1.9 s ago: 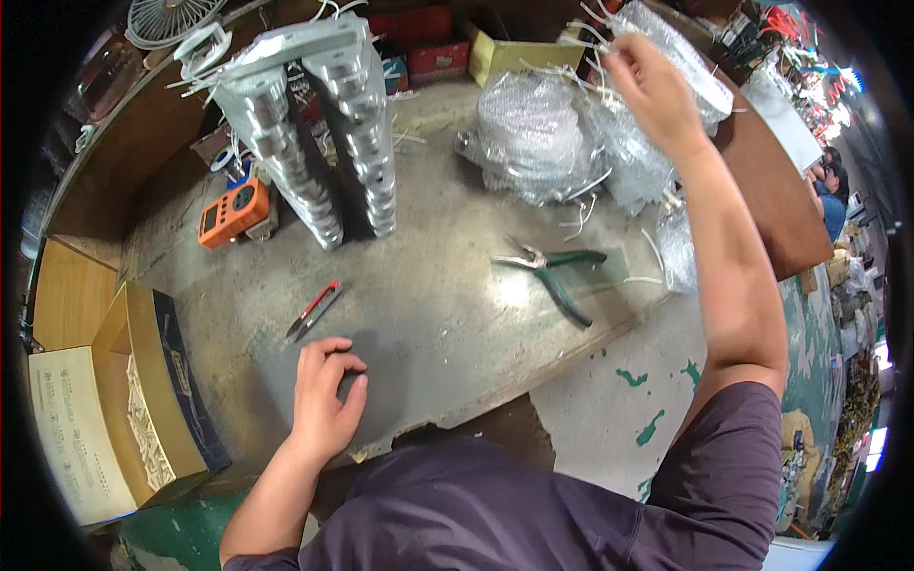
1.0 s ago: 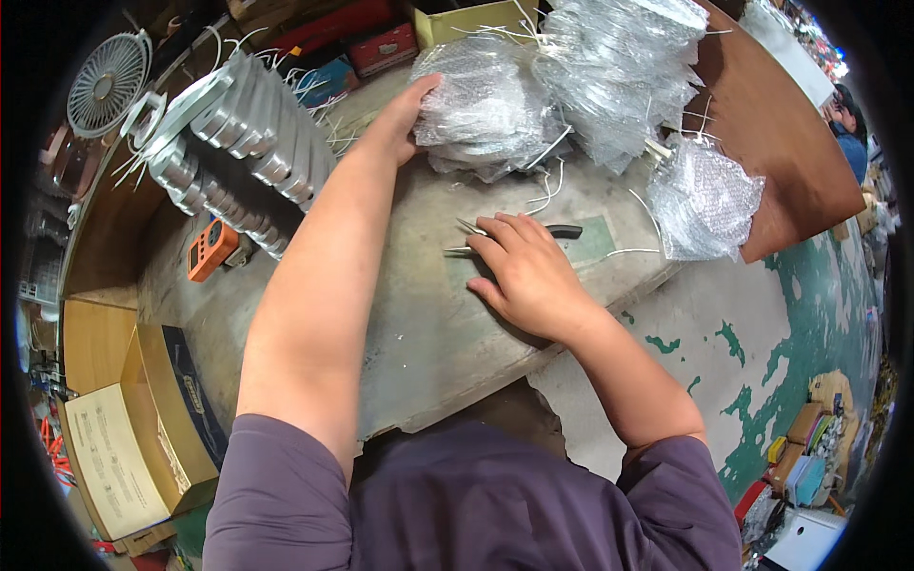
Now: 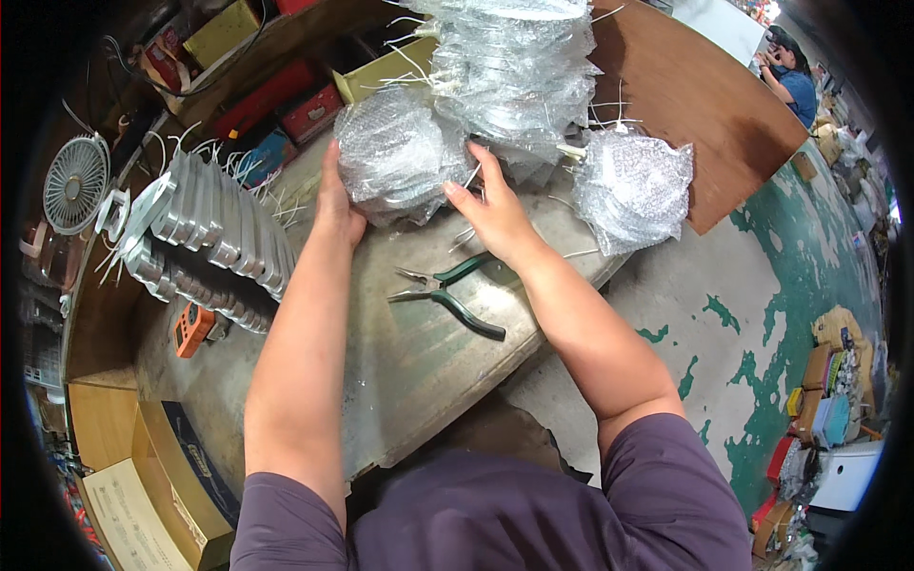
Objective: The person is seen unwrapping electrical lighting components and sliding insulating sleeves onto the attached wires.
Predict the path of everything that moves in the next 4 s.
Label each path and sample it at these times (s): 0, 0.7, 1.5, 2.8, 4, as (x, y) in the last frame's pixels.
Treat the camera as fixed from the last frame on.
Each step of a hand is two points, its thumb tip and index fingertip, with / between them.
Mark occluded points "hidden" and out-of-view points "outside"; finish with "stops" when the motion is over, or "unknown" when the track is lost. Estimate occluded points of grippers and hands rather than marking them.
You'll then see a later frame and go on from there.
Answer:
bubble-wrapped round metal component with white wires: (396, 146) (409, 137) (381, 180) (264, 473) (280, 452)
stack of bubble-wrapped round components: (407, 197) (422, 187) (401, 234) (315, 502) (315, 488)
left hand: (338, 139)/(370, 142) (358, 133)/(398, 138) (334, 183)/(366, 178) (263, 507)/(269, 469) (286, 512)/(267, 481)
right hand: (449, 187)/(474, 150) (455, 192)/(477, 156) (442, 193)/(451, 158) (323, 471)/(304, 414) (383, 506)/(370, 486)

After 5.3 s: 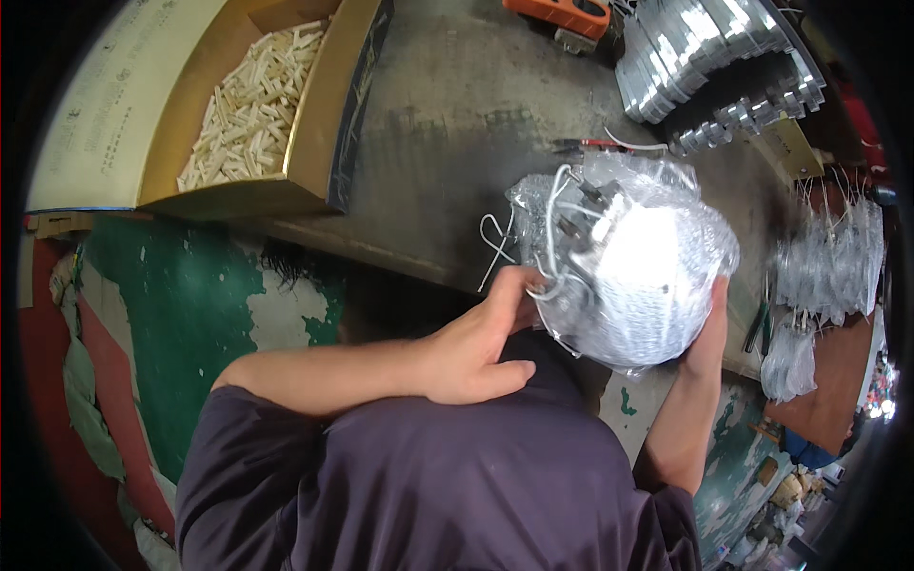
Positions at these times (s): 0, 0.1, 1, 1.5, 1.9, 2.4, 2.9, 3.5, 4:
bubble-wrapped round metal component with white wires: (646, 271) (652, 282) (630, 258) (617, 284) (644, 263) (644, 269) (621, 286) (618, 282) (614, 283)
red-handled thread snips: (586, 144) (586, 144) (586, 144) (586, 144) (586, 144) (591, 114) (605, 228) (588, 221) (585, 225)
left hand: (528, 365)/(547, 281) (533, 362)/(551, 290) (517, 148)/(501, 139) (429, 215)/(446, 207) (535, 222)/(539, 213) (520, 185)/(528, 193) (528, 199)/(540, 209) stops
right hand: (716, 276)/(686, 250) (720, 265)/(684, 246) (596, 229)/(584, 202) (552, 168)/(534, 144) (650, 135)/(647, 133) (594, 126)/(589, 111) (613, 262)/(641, 230) (590, 240)/(619, 217) (589, 240)/(621, 224)

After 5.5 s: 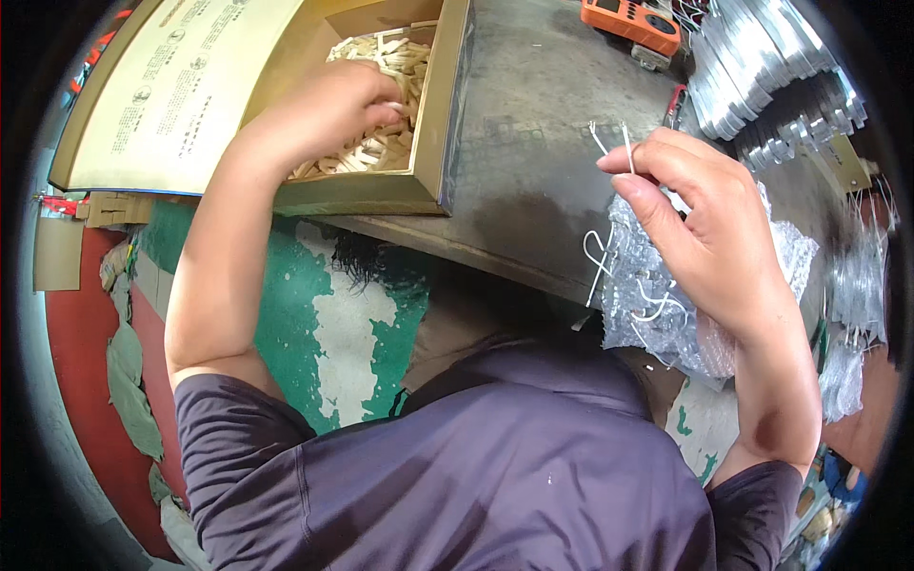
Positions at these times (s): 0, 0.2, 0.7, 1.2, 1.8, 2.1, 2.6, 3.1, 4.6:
bubble-wrapped round metal component with white wires: (693, 278) (694, 289) (694, 287) (717, 281) (717, 278) (716, 271) (722, 262) (717, 290) (718, 271)
cream insulating sleeve: hidden (402, 45) (575, 142) (626, 194) (652, 252) (649, 249) (656, 258) stops
cream insulating sleeve: hidden hidden (510, 134) (599, 186) (637, 264) (625, 255) (622, 171) (608, 148) (632, 206)
left hand: (387, 121)/(385, 111) (399, 56)/(401, 58) (545, 147)/(574, 128) (621, 203)/(636, 186) (642, 242)/(644, 232) (627, 245)/(629, 227) (614, 146)/(632, 139) (599, 126)/(604, 113) (635, 219)/(646, 205)
right hand: (634, 183)/(626, 169) (638, 183)/(625, 178) (640, 183)/(624, 191) (724, 212)/(719, 190) (694, 323)/(726, 254) (696, 316)/(726, 249) (714, 283)/(722, 214) (631, 160)/(629, 155) (680, 312)/(722, 234)

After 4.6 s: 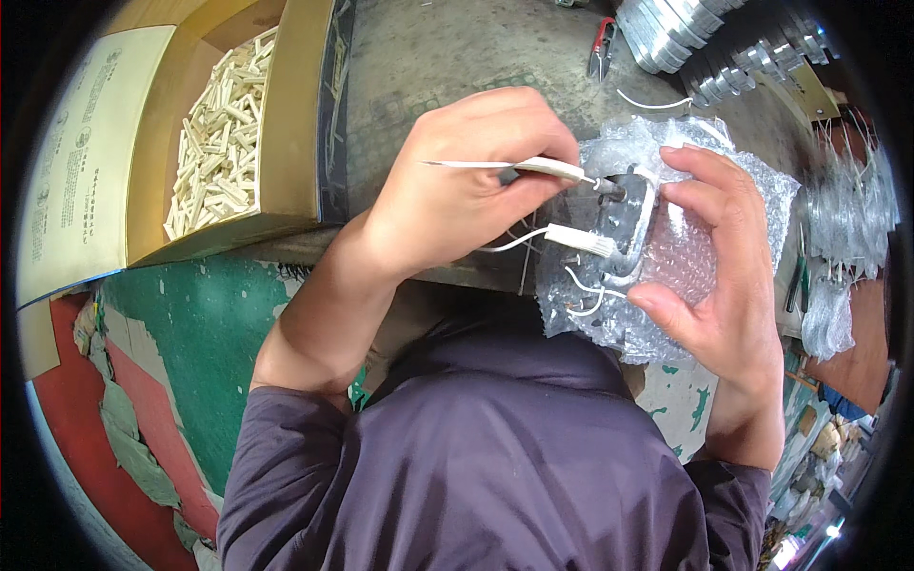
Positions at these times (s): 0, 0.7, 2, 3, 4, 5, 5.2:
bubble-wrapped round metal component with white wires: (674, 236) (669, 231) (878, 212) (778, 166) hidden (794, 204) (794, 204)
bubble-wrapped round metal component with white wires: (614, 311) (614, 311) (614, 311) (614, 311) (614, 311) (643, 250) (634, 252)
cream insulating sleeve: (550, 168) (607, 180) hidden hidden hidden hidden hidden
left hand: (557, 184)/(567, 166) (590, 171)/(588, 153) unknown
right hand: (629, 291)/(675, 187) (620, 275)/(653, 139) unknown

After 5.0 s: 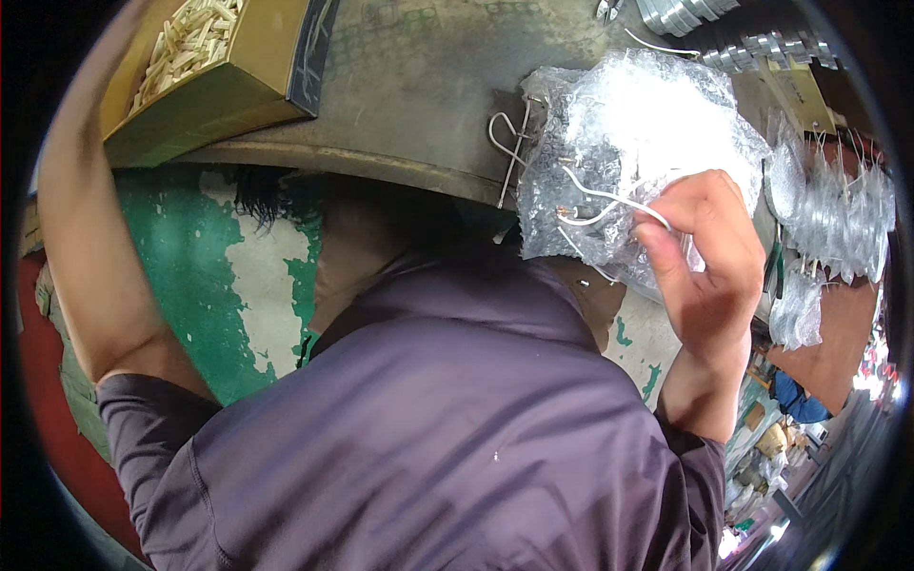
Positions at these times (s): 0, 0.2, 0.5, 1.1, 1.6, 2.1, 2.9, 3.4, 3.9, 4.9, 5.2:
bubble-wrapped round metal component with white wires: (650, 164) (648, 160) (644, 158) (639, 176) (698, 159) (660, 157) (669, 151) (689, 138) (693, 144) (660, 150) (716, 157)
cream insulating sleeve: hidden hidden (454, 128) (474, 159) (477, 130) (490, 137) (424, 86) (393, 77) (412, 22) (473, 23) (469, 26)
cream insulating sleeve: hidden hidden (468, 151) hidden hidden hidden (403, 90) (368, 92) (372, 2) (410, 19) (384, 42)
right hand: (619, 247)/(653, 213) (639, 237)/(661, 220) (655, 215)/(649, 173) (655, 278)/(692, 208) (781, 220)/(794, 182) (732, 110)/(708, 90) (757, 129)/(758, 98) (527, 113)/(513, 89) (501, 100)/(535, 97) (681, 153)/(673, 125) (618, 113)/(605, 64)

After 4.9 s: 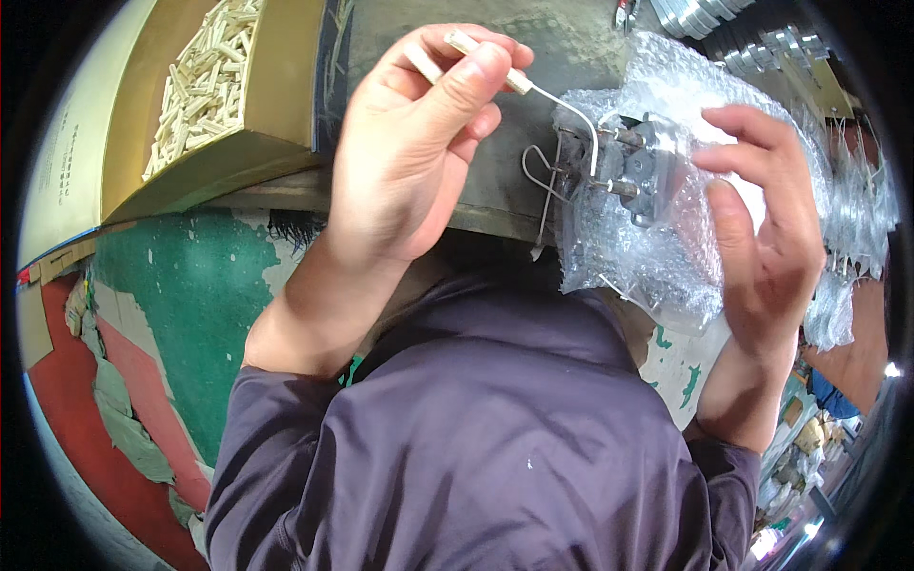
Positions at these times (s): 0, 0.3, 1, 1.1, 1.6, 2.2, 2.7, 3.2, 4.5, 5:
bubble-wrapped round metal component with white wires: (693, 171) (753, 181) (688, 184) (691, 184) (696, 182) (711, 173) (752, 170) (736, 162) (690, 173) (772, 117)
cream insulating sleeve: (493, 63) (490, 72) (570, 179) (605, 191) (605, 190) (605, 190) (605, 190) (605, 190) (605, 190) (756, 83)
cream insulating sleeve: (426, 64) (402, 99) (486, 174) (529, 191) (504, 139) (465, 68) (410, 79) outside (594, 139) hidden
left hand: (473, 56)/(497, 41) (486, 73)/(507, 58) (572, 188)/(572, 168) (595, 203)/(594, 174) (566, 166)/(574, 149) (555, 56)/(558, 69) (511, 29)/(525, 13) outside (562, 129)/(555, 117) (520, 31)/(587, 36)
right hand: (715, 182)/(706, 155) (651, 150)/(636, 100) (666, 240)/(689, 162) (669, 236)/(690, 162) (669, 241)/(691, 167) (664, 234)/(682, 153) (565, 90)/(558, 76) (534, 82)/(562, 91) (676, 216)/(684, 145) (739, 162)/(791, 42)

